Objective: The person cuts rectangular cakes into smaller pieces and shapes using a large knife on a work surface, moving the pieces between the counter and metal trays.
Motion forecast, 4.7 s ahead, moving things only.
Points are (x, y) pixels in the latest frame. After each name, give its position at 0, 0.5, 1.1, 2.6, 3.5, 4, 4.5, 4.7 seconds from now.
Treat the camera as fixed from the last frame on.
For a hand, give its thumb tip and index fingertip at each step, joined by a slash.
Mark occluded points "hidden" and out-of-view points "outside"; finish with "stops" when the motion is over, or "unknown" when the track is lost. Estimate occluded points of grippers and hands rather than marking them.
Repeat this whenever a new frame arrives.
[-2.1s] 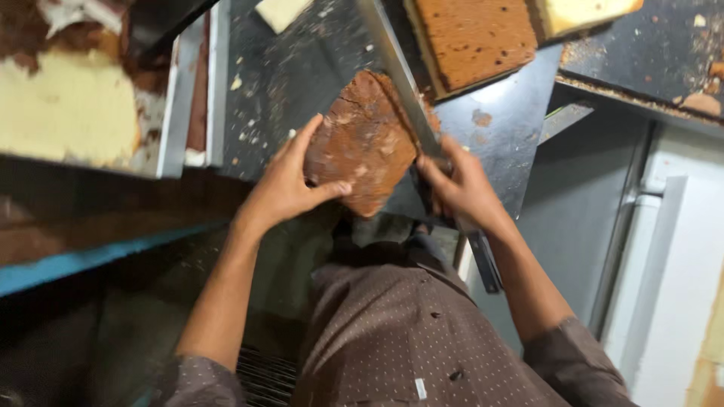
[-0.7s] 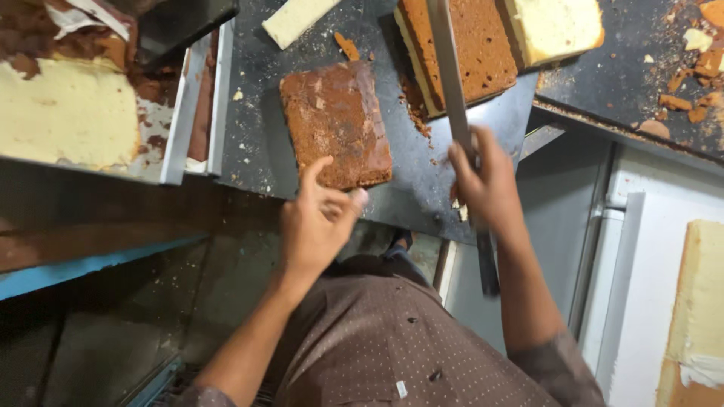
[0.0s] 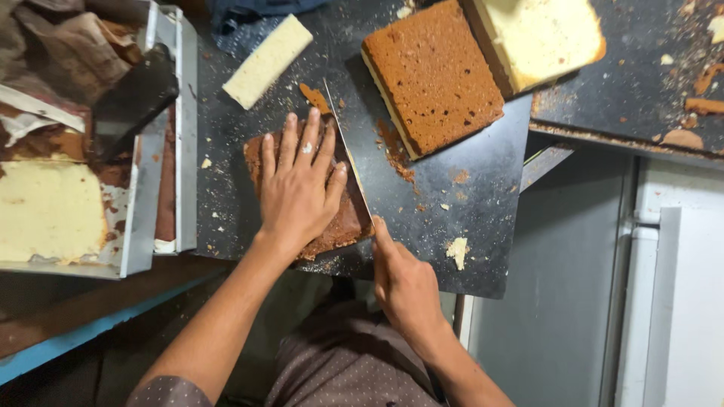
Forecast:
long knife with blue handle: (364, 198) (367, 210) (372, 222) (403, 206) (398, 192) (463, 200) (462, 179) (472, 184)
dark brown crusted cake slab: (308, 187) (308, 187) (308, 187) (340, 186) (314, 159) (300, 157) (289, 154) (278, 148)
left hand: (342, 167)/(328, 124) (342, 162)/(330, 119) (342, 161)/(329, 117) (289, 194)/(269, 187) (296, 175)/(229, 140) (366, 222)/(324, 179) (371, 186)/(333, 149) (360, 158)/(339, 125)
right hand: (377, 253)/(379, 217) (386, 275)/(385, 231) (389, 283)/(387, 245) (377, 230)/(403, 220) (380, 210)/(399, 199) (442, 211)/(462, 201) (451, 218)/(461, 206) (459, 219)/(472, 205)

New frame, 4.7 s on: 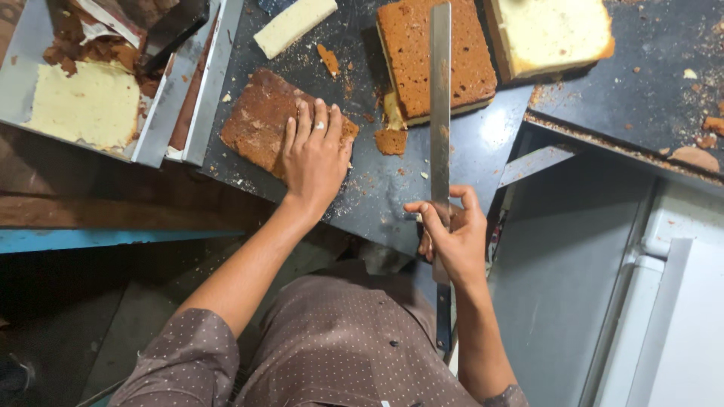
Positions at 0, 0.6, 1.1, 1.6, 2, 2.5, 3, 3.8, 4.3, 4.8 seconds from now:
long knife with blue handle: (441, 175) (429, 186) (415, 174) (404, 176) (445, 133) (393, 122) (408, 158) (455, 171) (495, 129) (421, 227)
dark brown crusted cake slab: (286, 127) (286, 127) (317, 136) (325, 140) (346, 152) (341, 175) (357, 200) (359, 187) (351, 156) (335, 131)
left hand: (349, 141)/(334, 109) (357, 128)/(350, 106) (295, 119)/(264, 107) (301, 143)/(279, 142) (342, 119)/(348, 87) (314, 214)/(284, 208) (310, 209)/(280, 194) (319, 196)/(281, 178) (339, 227)/(292, 156) (309, 166)/(271, 139)
right hand: (424, 206)/(440, 196) (416, 208)/(428, 200) (396, 187)/(410, 180) (389, 183)/(392, 153) (417, 170)/(420, 146) (386, 152)/(397, 130) (407, 183)/(398, 153) (447, 219)/(442, 188) (457, 153)/(475, 131) (427, 258)/(435, 249)

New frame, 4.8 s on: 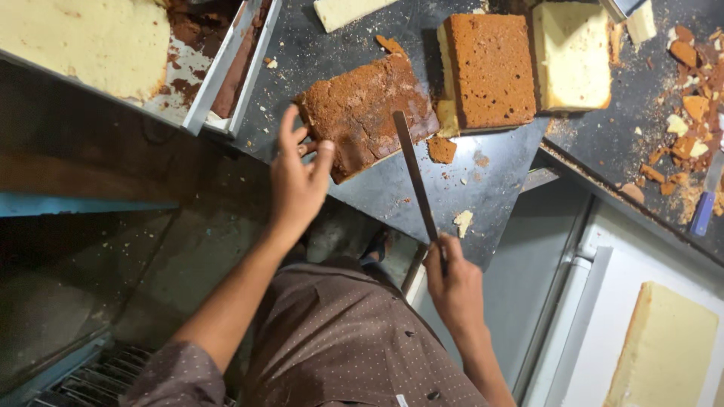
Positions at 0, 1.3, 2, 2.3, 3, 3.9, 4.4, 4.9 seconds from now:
long knife with blue handle: (428, 220) (414, 225) (415, 225) (412, 226) (410, 219) (447, 249) (458, 160) (423, 223)
dark brown crusted cake slab: (368, 116) (387, 116) (387, 116) (387, 116) (387, 116) (384, 120) (375, 123) (393, 137)
left hand: (331, 145)/(293, 107) (365, 152)/(333, 111) (369, 155)/(331, 113) (369, 154)/(330, 115) (370, 151)/(333, 114) (368, 152)/(320, 113) (358, 90)/(337, 79) (391, 188)/(373, 144)
right hand: (432, 248)/(437, 241) (420, 255)/(424, 242) (419, 254)/(425, 241) (417, 256)/(423, 249) (419, 254)/(428, 247) (459, 266)/(465, 258) (451, 154)/(442, 152) (427, 245)/(438, 247)

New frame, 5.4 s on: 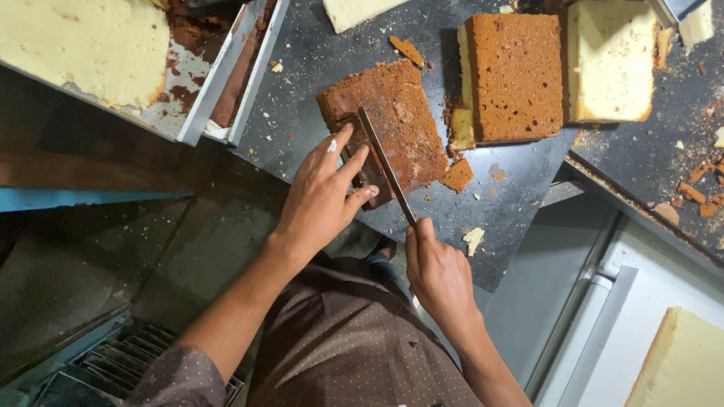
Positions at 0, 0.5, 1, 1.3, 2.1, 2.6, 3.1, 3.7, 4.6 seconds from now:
long knife with blue handle: (407, 213) (410, 215) (410, 217) (410, 215) (407, 214) (402, 213) (402, 230) (400, 252) (531, 230)
small brown and yellow cake strip: hidden hidden hidden hidden hidden hidden hidden (335, 181) outside
left hand: (375, 192)/(364, 146) (374, 190)/(367, 144) (374, 188)/(366, 141) (374, 188)/(365, 145) (374, 188)/(367, 142) (373, 187)/(365, 139) (371, 187)/(359, 135) (347, 178)/(325, 156) outside
right hand: (409, 233)/(420, 239) (410, 237)/(422, 242) (410, 237)/(423, 242) (410, 235)/(421, 242) (408, 238)/(421, 241) (405, 237)/(417, 237) (402, 246)/(414, 246) (404, 273)/(416, 270) (524, 236)/(516, 247)

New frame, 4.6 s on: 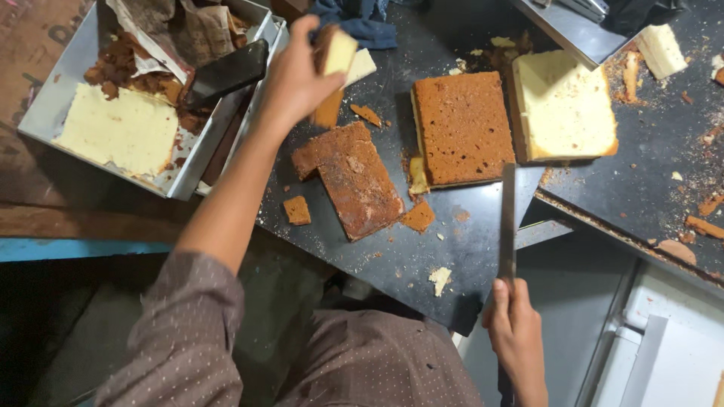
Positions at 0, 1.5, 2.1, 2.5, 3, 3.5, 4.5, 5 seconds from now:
long knife with blue handle: (507, 277) (445, 197) (411, 164) (400, 262) (390, 266) (391, 266) (391, 263) (385, 254)
dark brown crusted cake slab: (351, 179) (351, 179) (334, 184) (321, 177) stops
small brown and yellow cake strip: (331, 77) (356, 94) stops
left hand: (340, 80)/(311, 22) (309, 186)/(293, 192) (284, 224)/(241, 190) (278, 200)/(255, 178) (353, 206)/(340, 169) (353, 205)/(340, 171) (353, 199)/(341, 171) (352, 196)/(338, 168)
right hand: (498, 283)/(496, 296) (432, 203)/(439, 192) (385, 161)/(391, 164) (405, 285)/(406, 255) (394, 295)/(395, 263) (395, 293)/(395, 262) (397, 292)/(396, 264) (391, 280)/(391, 254)

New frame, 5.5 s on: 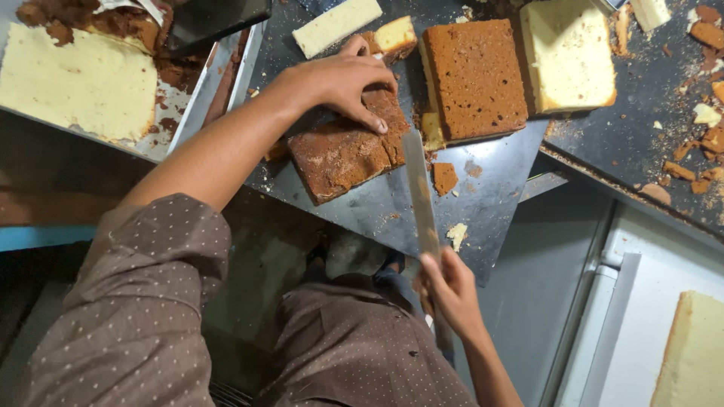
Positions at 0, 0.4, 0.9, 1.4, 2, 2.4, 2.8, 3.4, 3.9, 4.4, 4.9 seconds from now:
long knife with blue handle: (431, 249) (392, 212) (377, 218) (424, 229) (405, 251) (413, 250) (422, 265) (461, 244) (473, 212) (459, 244) (474, 239)
dark brown crusted cake slab: (348, 145) (349, 151) (349, 147) (357, 155) stops
left hand: (379, 134)/(393, 85) (352, 129)/(374, 86) (347, 130)/(360, 87) (348, 150)/(346, 95) (353, 157)/(361, 102) stops
right hand: (426, 258)/(423, 264) (369, 232)/(381, 203) (359, 241)/(357, 200) (406, 250)/(435, 210) (393, 260)/(399, 210) (398, 255)/(405, 205) (392, 231)/(393, 190) (387, 175)/(373, 158) (389, 167)/(381, 148) (390, 181)/(379, 160) (401, 193)/(393, 171)

